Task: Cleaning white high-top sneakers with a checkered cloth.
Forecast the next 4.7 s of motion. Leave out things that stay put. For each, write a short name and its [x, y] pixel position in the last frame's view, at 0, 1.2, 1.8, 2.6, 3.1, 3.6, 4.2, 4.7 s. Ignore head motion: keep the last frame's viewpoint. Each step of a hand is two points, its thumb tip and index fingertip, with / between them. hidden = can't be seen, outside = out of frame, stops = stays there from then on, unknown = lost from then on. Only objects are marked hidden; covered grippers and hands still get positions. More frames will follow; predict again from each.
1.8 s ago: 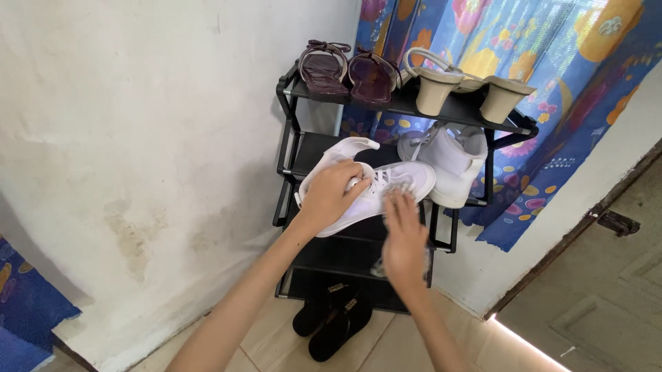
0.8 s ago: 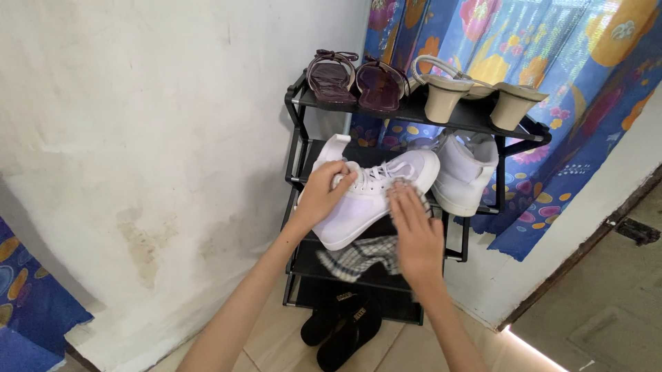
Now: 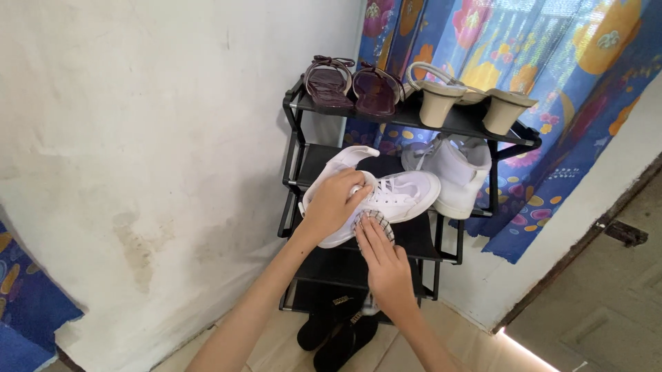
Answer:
white high-top sneaker: [370, 200] [363, 208] [365, 204] [364, 197] [357, 197] [360, 198] [360, 200] [366, 207]
checkered cloth: [374, 222] [359, 274] [377, 267] [349, 287] [407, 199] [346, 269] [388, 193] [399, 191]
left hand: [370, 189]/[362, 187] [365, 193]/[350, 191] [371, 188]/[356, 188] [346, 175]/[336, 179] [343, 172]/[337, 177] [356, 174]/[346, 179] [357, 179]/[348, 185] [370, 196]/[361, 194]
right hand: [378, 253]/[365, 221] [385, 243]/[372, 215] [404, 231]/[397, 196] [366, 248]/[350, 214] [431, 180]/[442, 164] [353, 247]/[353, 211] [385, 224]/[382, 201] [399, 233]/[391, 200]

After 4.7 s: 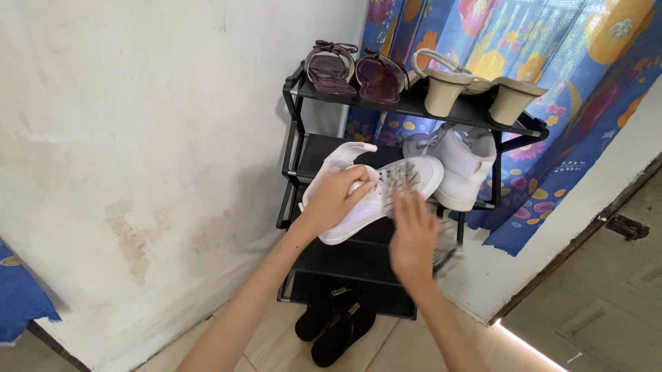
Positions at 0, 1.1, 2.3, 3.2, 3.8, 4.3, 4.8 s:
checkered cloth: [403, 181] [380, 197] [384, 196] [405, 198] [406, 182] [395, 249] [388, 249]
left hand: [374, 186]/[365, 184] [364, 176]/[354, 177] [369, 183]/[359, 184] [351, 167]/[345, 174] [347, 166]/[341, 174] [361, 175]/[353, 181] [362, 171]/[354, 177]
right hand: [402, 224]/[396, 190] [379, 241]/[372, 208] [388, 236]/[379, 209] [409, 222]/[399, 195] [408, 207]/[401, 180] [411, 216]/[402, 187] [411, 219]/[406, 190]

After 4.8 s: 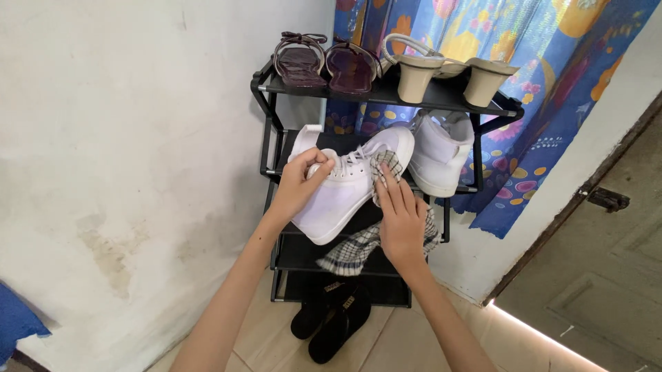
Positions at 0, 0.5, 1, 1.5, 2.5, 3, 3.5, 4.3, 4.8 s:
white high-top sneaker: [344, 184] [347, 181] [336, 180] [326, 175] [332, 176] [339, 184] stops
checkered cloth: [367, 241] [359, 254] [349, 253] [337, 243] [368, 221] [362, 178] [403, 224] [359, 256] [356, 260]
left hand: [332, 164]/[326, 171] [332, 162]/[325, 171] [317, 157]/[314, 166] [292, 154]/[294, 165] [305, 152]/[304, 165] [341, 164]/[331, 170] [333, 161]/[325, 165] [322, 160]/[315, 168] [316, 158]/[310, 166]
right hand: [388, 208]/[380, 180] [382, 218]/[372, 187] [375, 209]/[354, 178] [335, 245]/[311, 227] [351, 245]/[335, 237] [360, 214]/[350, 181] [356, 210]/[343, 184] [382, 214]/[368, 183] [375, 216]/[356, 195]

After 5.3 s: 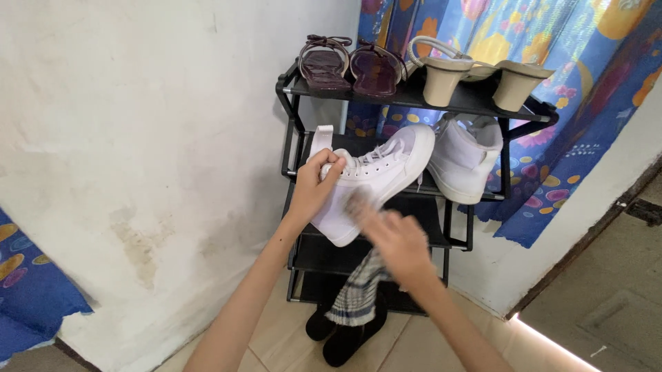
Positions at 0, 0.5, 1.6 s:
right hand: [382, 236]/[362, 216] [372, 236]/[351, 215] [369, 245]/[344, 227]

